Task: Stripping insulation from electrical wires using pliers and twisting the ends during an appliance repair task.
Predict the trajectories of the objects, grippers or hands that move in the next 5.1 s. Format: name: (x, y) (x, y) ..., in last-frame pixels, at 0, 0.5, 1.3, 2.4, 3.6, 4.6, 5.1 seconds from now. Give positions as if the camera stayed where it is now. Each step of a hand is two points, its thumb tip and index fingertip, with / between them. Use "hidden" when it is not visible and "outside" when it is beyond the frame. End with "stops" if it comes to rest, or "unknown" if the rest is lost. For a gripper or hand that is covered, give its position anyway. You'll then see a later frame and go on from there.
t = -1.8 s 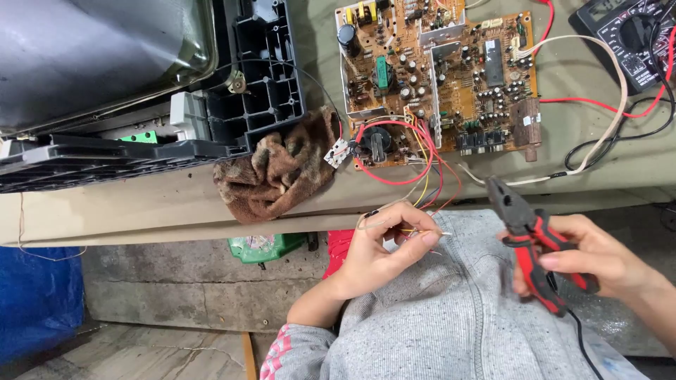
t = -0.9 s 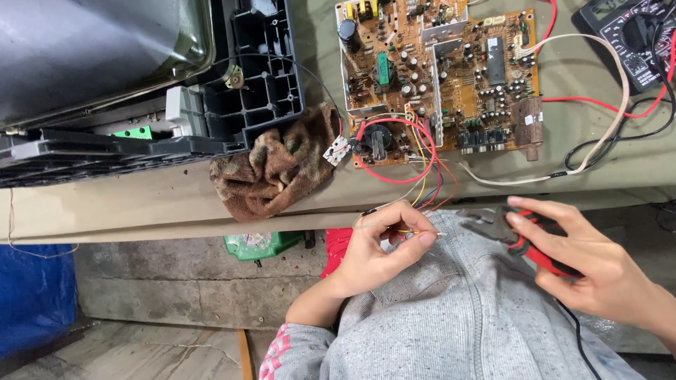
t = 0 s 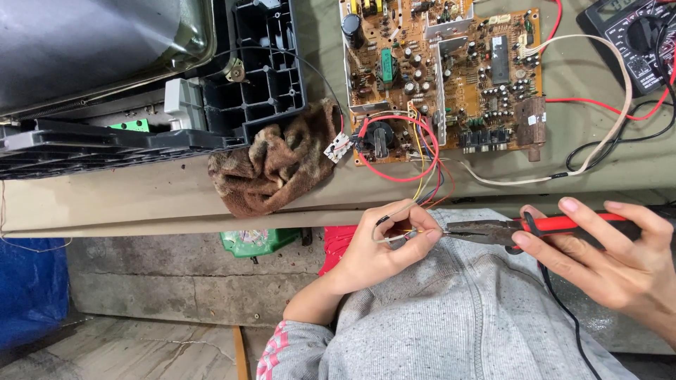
red and black pliers: (526, 231) (527, 238) (528, 242) (529, 271) (534, 262) (553, 254) (580, 230)
left hand: (437, 234)/(433, 236) (435, 238)/(432, 240) (436, 231)/(441, 224) (437, 228)/(445, 221) (464, 237)/(467, 210) (454, 239)/(471, 228) (455, 240)/(460, 231)
right hand: (540, 241)/(516, 232) (548, 263)/(526, 251) (564, 273)/(542, 237) (545, 275)/(507, 289) (545, 269)/(499, 296) (654, 289)/(654, 300) (667, 226)/outside

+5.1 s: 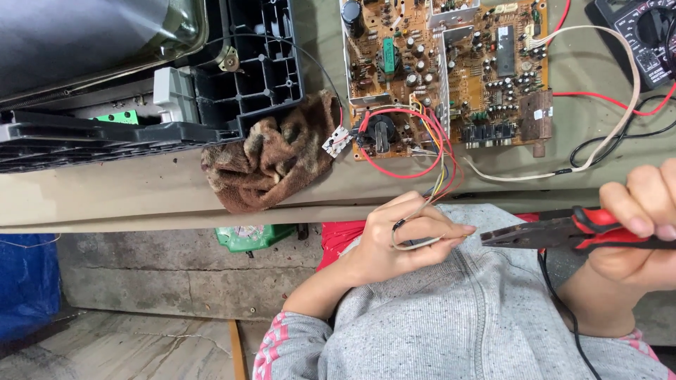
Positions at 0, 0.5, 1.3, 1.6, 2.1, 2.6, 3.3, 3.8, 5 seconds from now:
red and black pliers: (586, 229) (564, 222) hidden hidden (585, 113) (596, 120) (599, 139) (587, 195) (508, 219)
left hand: (459, 240)/(465, 231) (449, 236)/(457, 230) (444, 224)/(449, 221) (448, 225)/(447, 219) (448, 237)/(446, 234) (446, 231)/(444, 226) (447, 226)/(446, 224) (444, 218)/(446, 217) (462, 223)/(463, 222)

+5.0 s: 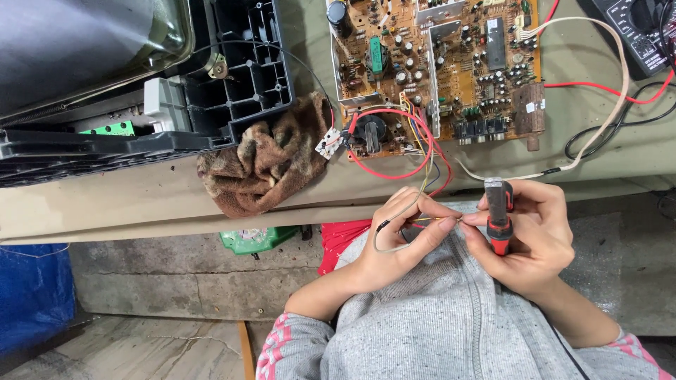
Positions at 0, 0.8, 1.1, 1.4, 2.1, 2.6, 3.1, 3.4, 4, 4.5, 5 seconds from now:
red and black pliers: (499, 216) (526, 174) (542, 183) (514, 231) (517, 225) (520, 226) (517, 227) (517, 233) (514, 238) (516, 250) (527, 259)
left hand: (450, 222)/(452, 221) (412, 206)/(420, 204) (419, 209)/(415, 209) (430, 227)/(427, 221) (429, 223)/(426, 220) (429, 222)/(423, 222) (428, 224)/(424, 223) (432, 232)/(429, 229) (420, 226)/(421, 225) (425, 235)/(425, 228) (428, 240)/(431, 233)
right hand: (467, 221)/(472, 213) (492, 211)/(493, 213) (524, 235)/(505, 222) (507, 249)/(493, 225) (526, 236)/(530, 226) (515, 206)/(538, 220) (523, 207)/(542, 217) (536, 259)/(543, 232) (528, 255)/(532, 241) (538, 272)/(537, 261) (547, 286)/(536, 284)

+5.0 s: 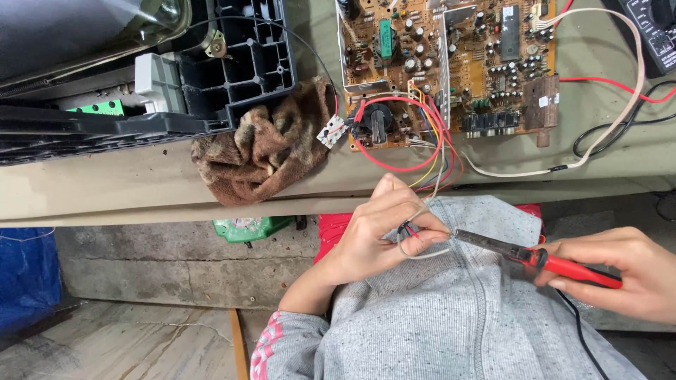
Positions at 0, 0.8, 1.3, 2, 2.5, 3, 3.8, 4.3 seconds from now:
red and black pliers: (533, 259) (527, 288) (548, 269) (509, 238) (513, 238) (517, 239) (522, 239) (520, 262)
left hand: (440, 239)/(442, 231) (436, 252)/(446, 239) (429, 236)/(428, 231) (428, 231)/(422, 230) (431, 226)/(423, 228) (434, 228)/(422, 230) (434, 234)/(427, 232) (443, 253)/(430, 245)
right hand: (554, 287)/(541, 284) (571, 297)/(573, 303) (579, 306)/(569, 313) (515, 262)/(513, 243) (516, 256)/(526, 242) (517, 244)/(527, 241) (540, 242)/(544, 238) (550, 288)/(537, 268)

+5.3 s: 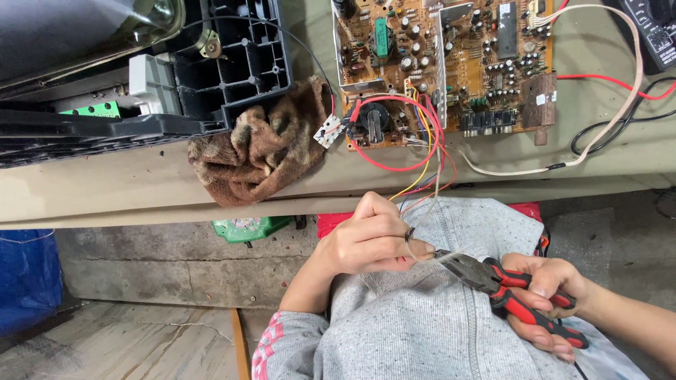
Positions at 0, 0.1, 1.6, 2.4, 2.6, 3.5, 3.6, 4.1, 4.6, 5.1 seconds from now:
red and black pliers: (503, 289) (503, 289) (541, 216) (507, 219) (505, 223) (502, 226) (501, 225) (496, 249) (493, 260) (510, 265)
bundle of thin colored wires: (423, 192) (422, 192) (409, 186) (398, 186) (395, 181) (398, 178) (399, 178) (403, 179) (406, 178) (378, 183)
left hand: (420, 260)/(415, 248) (411, 265)/(425, 246) (432, 276)/(427, 283) (406, 234)/(401, 234) (404, 226)/(393, 231) (406, 227)/(393, 231) (405, 227)/(392, 231) (414, 237)/(407, 237) (411, 218)/(403, 223) (360, 221)/(350, 216)
right hand: (540, 297)/(550, 306) (540, 297)/(550, 305) (503, 216)/(514, 194) (492, 221)/(518, 231) (499, 197)/(506, 217) (493, 203)/(518, 230) (496, 215)/(521, 236) (502, 263)/(499, 259) (520, 279)/(525, 292) (539, 283)/(543, 294)

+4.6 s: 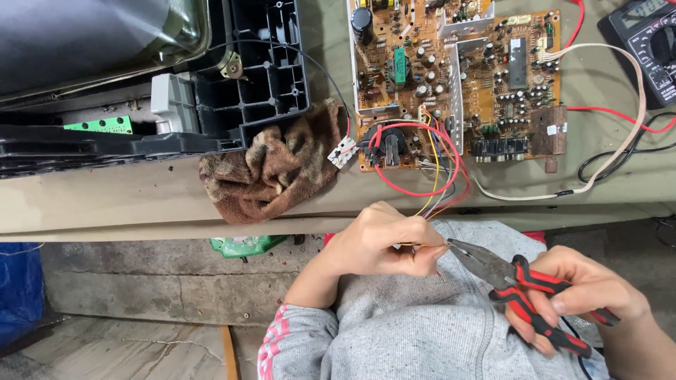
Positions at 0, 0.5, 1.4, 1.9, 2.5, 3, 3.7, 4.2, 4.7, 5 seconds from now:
red and black pliers: (520, 288) (537, 294) (540, 213) (538, 225) (530, 217) (481, 244) stops
bundle of thin colored wires: (435, 205) (409, 210) (452, 205) (448, 210) (446, 208) stops
left hand: (440, 245)/(433, 250) (390, 247)/(379, 242) (468, 265)/(472, 257) (485, 274)/(474, 266) (464, 264)/(461, 250) (445, 238)/(440, 232) (453, 247)/(438, 237) (452, 247)/(437, 242) (456, 247)/(439, 242) (453, 239)/(445, 240)
right hand: (552, 309)/(553, 321) (571, 314)/(571, 324) (513, 259)/(504, 248) (500, 255)/(499, 252) (510, 254)/(493, 251) (491, 281)/(471, 280) (484, 283)/(473, 281) (483, 279)/(480, 276) (480, 272)/(472, 268) (481, 270)/(484, 278)

